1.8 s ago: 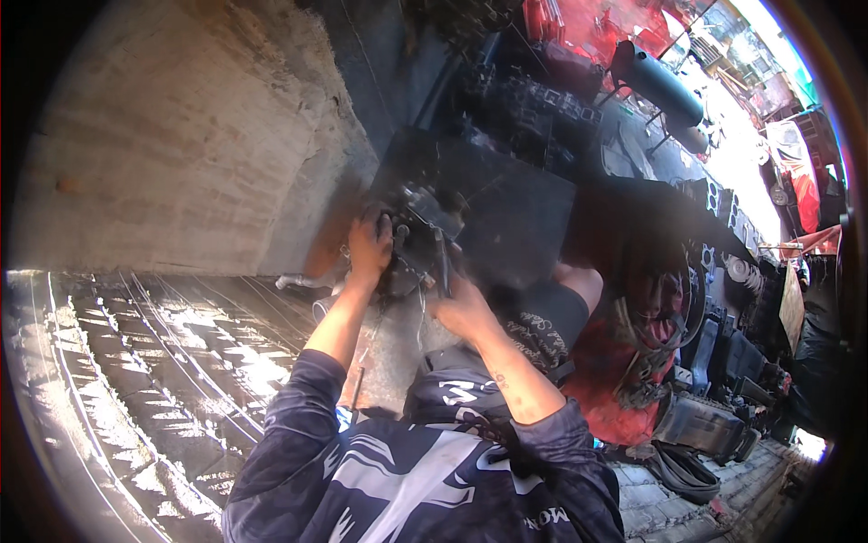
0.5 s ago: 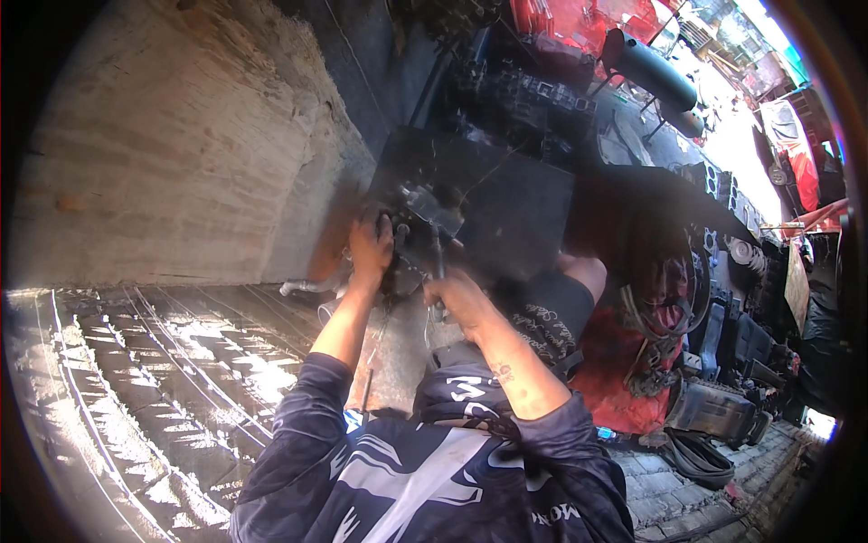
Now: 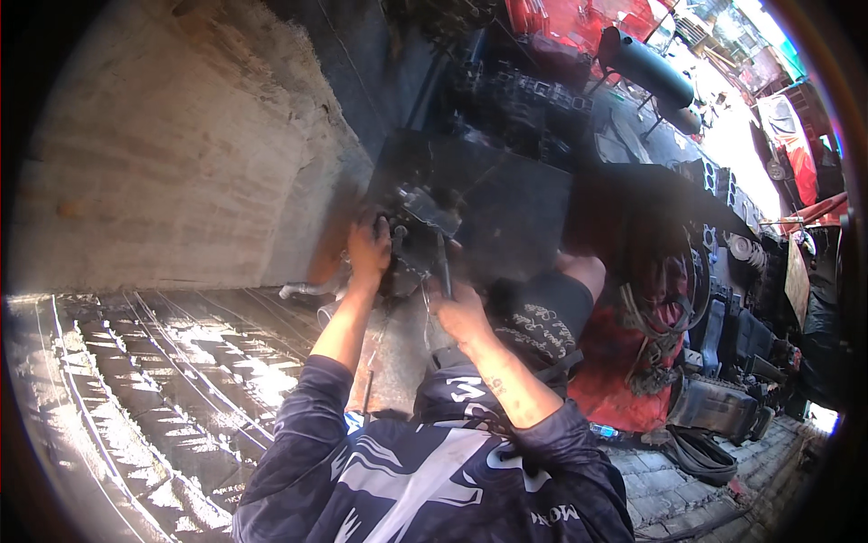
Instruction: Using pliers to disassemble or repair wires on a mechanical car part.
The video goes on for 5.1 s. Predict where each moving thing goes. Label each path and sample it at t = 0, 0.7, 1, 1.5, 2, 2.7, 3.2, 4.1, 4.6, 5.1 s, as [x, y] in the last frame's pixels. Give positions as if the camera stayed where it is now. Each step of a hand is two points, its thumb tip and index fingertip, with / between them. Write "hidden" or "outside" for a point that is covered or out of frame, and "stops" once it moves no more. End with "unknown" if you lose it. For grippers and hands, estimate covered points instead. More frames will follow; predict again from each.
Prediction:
teal-handled pliers: [443, 267] [444, 268] [444, 258] [456, 242] [447, 219] [446, 265] [432, 267] [440, 261] stops
right hand: [434, 305]/[429, 290] [436, 297]/[428, 280] [437, 290]/[428, 276] [470, 274]/[477, 260] [477, 241]/[473, 221] [493, 305]/[434, 279] [484, 304]/[420, 271] [486, 300]/[431, 264] stops

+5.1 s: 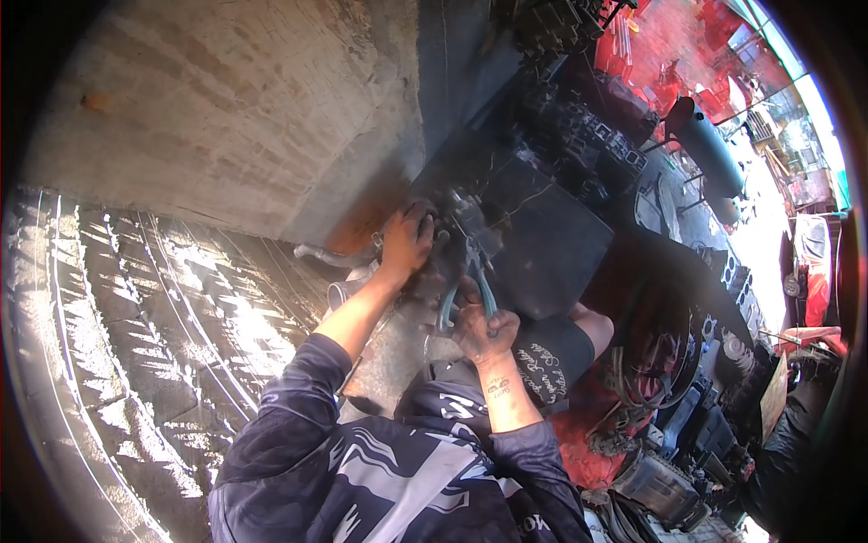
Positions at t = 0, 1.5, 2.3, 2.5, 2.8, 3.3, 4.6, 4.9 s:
teal-handled pliers: [473, 274] [479, 272] [487, 280] [500, 284] [487, 275] [470, 291] hidden hidden
dark metal car part with wires: [452, 244] [452, 245] [454, 244] [460, 241] [454, 241] [455, 242] [438, 232] [429, 219]
left hand: [429, 220]/[432, 212] [429, 218]/[430, 211] [425, 219]/[424, 211] [434, 220]/[436, 211] [426, 218]/[429, 211] [429, 219]/[429, 211] [413, 212]/[414, 204] [409, 213]/[410, 204]
right hand: [503, 328]/[463, 278] [504, 320]/[472, 278] [509, 296]/[482, 287] [508, 290]/[490, 291] [502, 308]/[487, 301] [475, 327]/[452, 298] [462, 283]/[463, 271] [466, 283]/[471, 259]

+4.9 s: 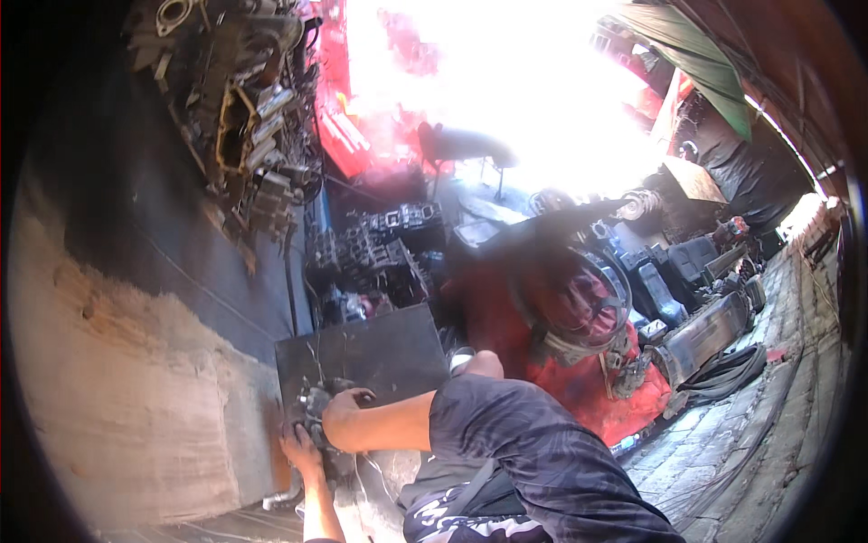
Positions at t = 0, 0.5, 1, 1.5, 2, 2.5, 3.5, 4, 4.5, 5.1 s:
dark metal car part with wires: [317, 418] [331, 419] [325, 420] [327, 417] [326, 418] [327, 416] [327, 418] [327, 417] [327, 418] [336, 414]
right hand: [366, 438]/[357, 420] [419, 406]/[410, 396] [412, 408]/[410, 404] [415, 408]/[413, 405] [414, 409]/[413, 407] [414, 409]/[412, 408] [414, 408]/[412, 407] [413, 405]/[411, 405] [413, 406]/[410, 406] [428, 413]/[418, 403]

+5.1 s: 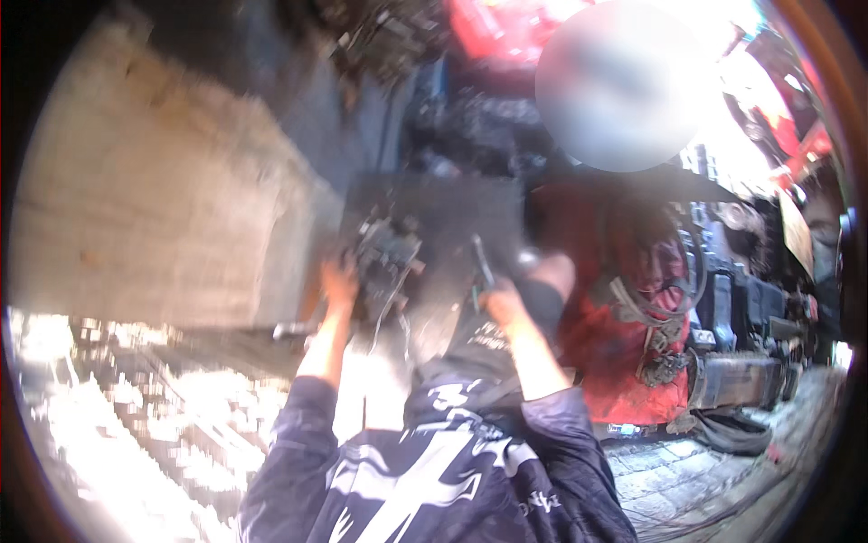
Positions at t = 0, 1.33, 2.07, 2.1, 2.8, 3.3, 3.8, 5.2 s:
teal-handled pliers: [484, 267] [408, 303] [400, 297] [400, 297] [433, 287] [436, 222] hidden [416, 237]
left hand: [350, 255]/[347, 247] [349, 265]/[345, 249] [305, 245]/[328, 249] [303, 240]/[325, 244] [358, 177]/[366, 196] [375, 188]/[377, 212] [378, 204]/[381, 209] [336, 253]/[336, 248]
right hand: [476, 297]/[470, 284] [416, 339]/[404, 323] [409, 323]/[406, 310] [407, 324]/[404, 311] [446, 314]/[442, 293] [446, 248]/[429, 232] [435, 248]/[423, 242] [447, 261]/[438, 246]

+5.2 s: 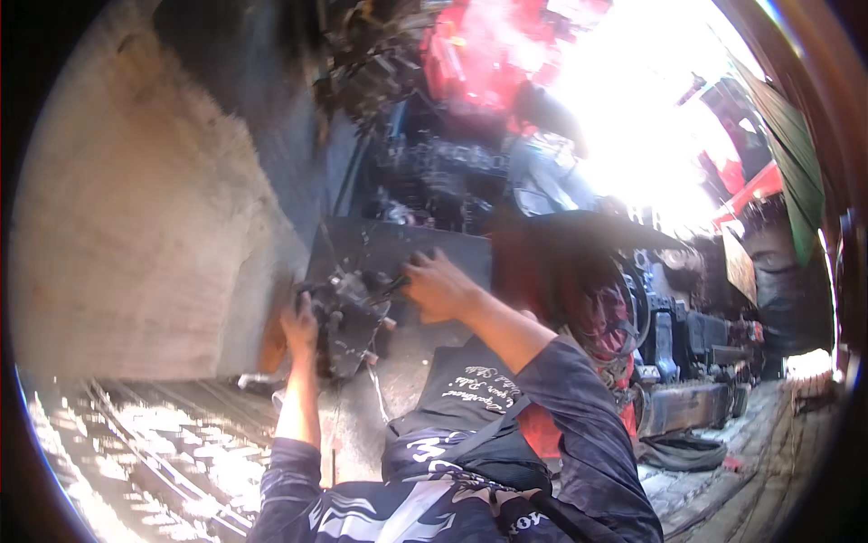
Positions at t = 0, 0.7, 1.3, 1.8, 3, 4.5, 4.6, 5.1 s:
teal-handled pliers: [393, 285] [396, 288] [399, 290] hidden [367, 323] [410, 304] [409, 318] [433, 306]
left hand: [307, 293]/[305, 288] [323, 293]/[323, 282] [359, 272]/[345, 270] [345, 270]/[345, 273] [339, 262]/[335, 262] stops
right hand: [424, 311]/[414, 295] [396, 277]/[394, 263] [405, 324]/[410, 305] [436, 316]/[437, 305] [351, 340]/[355, 345] [388, 336]/[389, 329] [392, 335]/[398, 323] [420, 343]/[418, 325]

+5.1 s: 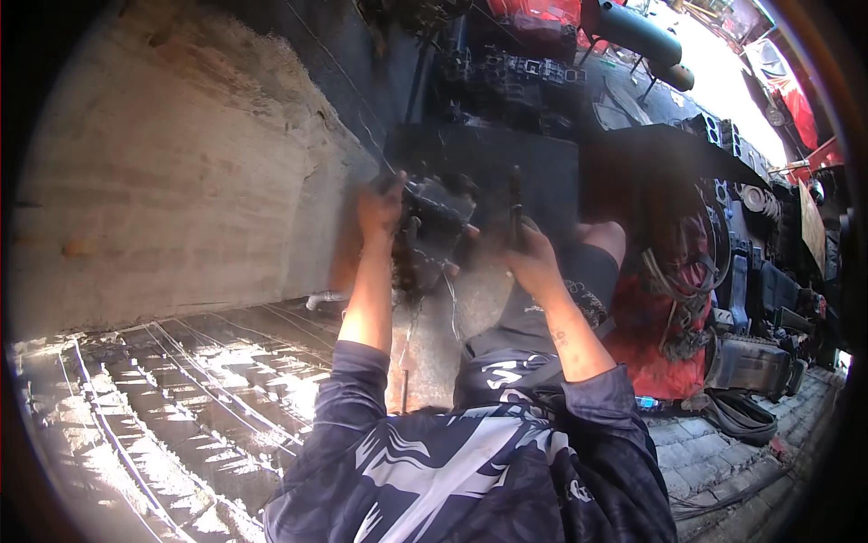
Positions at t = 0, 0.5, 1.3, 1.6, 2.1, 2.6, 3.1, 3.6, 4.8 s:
teal-handled pliers: [515, 214] [499, 237] [494, 239] [492, 235] [507, 263] [494, 236] [512, 193] [506, 197] [498, 200]
right hand: [501, 255]/[499, 235] [521, 270]/[514, 245] [512, 266]/[508, 247] [514, 270]/[513, 249] [513, 279]/[515, 276] [482, 248]/[482, 250] [502, 207]/[495, 214] [491, 226]/[492, 223] [493, 214]/[496, 208]

